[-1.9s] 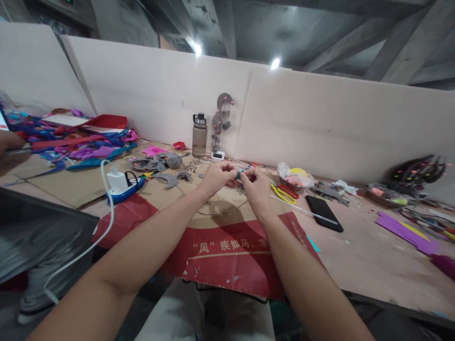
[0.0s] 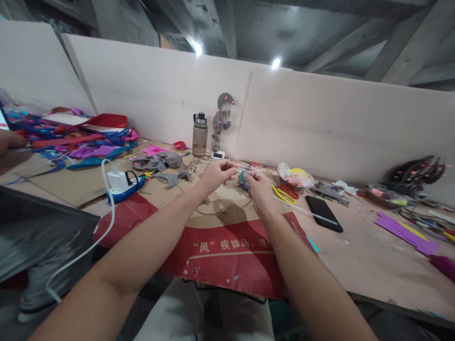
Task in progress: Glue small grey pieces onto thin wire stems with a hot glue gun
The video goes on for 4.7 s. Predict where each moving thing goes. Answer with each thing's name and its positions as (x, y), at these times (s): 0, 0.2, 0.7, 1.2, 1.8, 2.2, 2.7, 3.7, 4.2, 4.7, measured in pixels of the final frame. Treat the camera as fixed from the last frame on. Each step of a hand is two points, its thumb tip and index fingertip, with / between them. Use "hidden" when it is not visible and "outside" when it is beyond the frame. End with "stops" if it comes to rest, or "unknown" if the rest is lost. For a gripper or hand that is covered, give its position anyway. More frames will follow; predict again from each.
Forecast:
left hand: (237, 170)/(237, 170) (240, 174)/(240, 175) (234, 171)/(233, 174) (227, 163)/(226, 173) (237, 176)/(239, 178) (236, 177)/(236, 180) (238, 176)/(238, 180) (238, 177)/(235, 181) (239, 178)/(236, 181) (237, 172)/(235, 180)

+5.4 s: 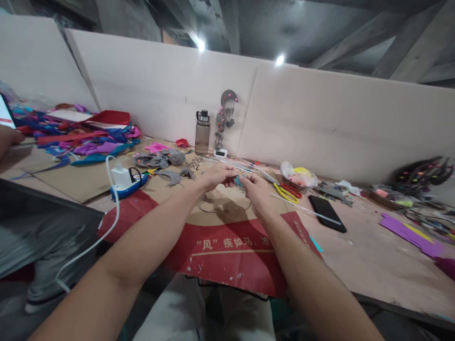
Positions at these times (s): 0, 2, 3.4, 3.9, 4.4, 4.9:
small teal piece with thin grey strand: (237, 181) (241, 178) (235, 170) (221, 154) (226, 159) (224, 160)
blue hot glue gun: hidden hidden hidden (258, 192) (265, 174) (259, 162)
left hand: (239, 173)/(236, 179) (244, 173)/(243, 176) (236, 167)/(234, 169) (221, 149)/(220, 151) (226, 155)/(225, 158) (224, 156)/(225, 158)

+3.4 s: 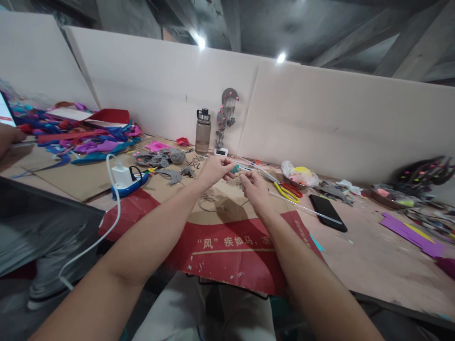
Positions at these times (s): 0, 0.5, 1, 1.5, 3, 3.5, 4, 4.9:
small teal piece with thin grey strand: (235, 170) (222, 153) (226, 158) (225, 159) (228, 161) (229, 160) (230, 159) (239, 168)
blue hot glue gun: hidden (258, 191) (266, 173) (260, 161) (249, 166) (253, 165) (260, 167) hidden
left hand: (237, 166)/(235, 168) (222, 148)/(221, 150) (227, 154)/(226, 157) (225, 155)/(226, 157) (229, 155)/(228, 157) (229, 155)/(228, 159) (230, 155)/(229, 159) (237, 166)/(236, 168)

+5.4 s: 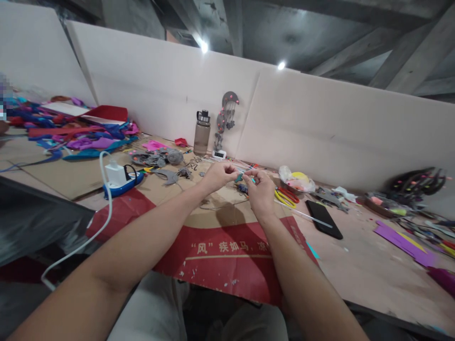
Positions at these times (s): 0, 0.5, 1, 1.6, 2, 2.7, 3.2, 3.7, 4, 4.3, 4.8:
small teal piece with thin grey strand: (240, 177) (240, 179) (240, 183) (240, 184) (237, 186) (237, 187) (236, 184) (208, 151) (207, 147) (218, 152) (226, 158)
blue hot glue gun: hidden hidden hidden hidden hidden hidden hidden hidden hidden (251, 193) (259, 175)
left hand: (240, 174)/(235, 178) (240, 176)/(235, 180) (242, 178)/(238, 183) (240, 181)/(242, 182) (238, 183)/(241, 183) (240, 185)/(241, 187) (236, 180)/(238, 182) (206, 148)/(207, 148) (203, 143)/(203, 144) (216, 148)/(215, 150) (225, 154)/(224, 155)
right hand: (245, 174)/(245, 175) (244, 176)/(243, 177) (245, 178)/(243, 182) (245, 180)/(243, 182) (242, 182)/(241, 183) (241, 182)/(240, 184) (244, 181)/(244, 178) (237, 183)/(235, 186) (238, 181)/(234, 192) (252, 190)/(256, 195) (255, 184)/(257, 179)

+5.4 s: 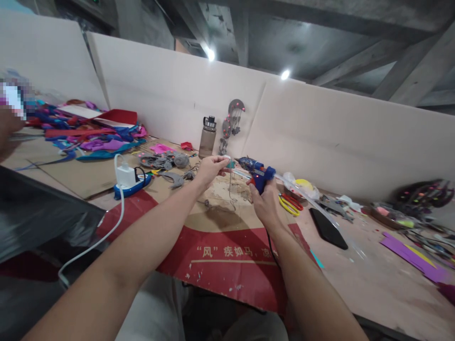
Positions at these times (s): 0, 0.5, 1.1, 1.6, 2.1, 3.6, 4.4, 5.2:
small teal piece with thin grey strand: (231, 164) (231, 165) (232, 166) (231, 165) (232, 165) (236, 171) (247, 179) (249, 181)
left hand: (232, 161)/(230, 162) (233, 162)/(230, 163) (233, 162)/(230, 164) (231, 161)/(230, 163) (231, 161)/(230, 163) (236, 168)/(235, 169) (244, 178)/(246, 179) (247, 179)/(249, 178)

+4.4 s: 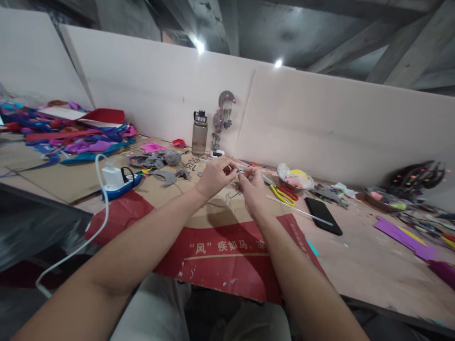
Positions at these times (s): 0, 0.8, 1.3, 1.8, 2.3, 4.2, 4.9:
small teal piece with thin grey strand: (238, 172) (240, 174) (239, 175) (238, 176) (238, 177) (239, 180) (241, 184)
left hand: (235, 171)/(237, 172) (239, 173)/(240, 171) (237, 172)/(237, 174) (237, 173)/(237, 174) (238, 173)/(238, 174) (241, 177)/(237, 180) (241, 177)/(238, 182)
right hand: (239, 174)/(245, 172) (245, 173)/(243, 177) (243, 173)/(240, 178) (242, 174)/(241, 180) (243, 174)/(245, 173) (241, 177)/(244, 182) (243, 179)/(245, 183)

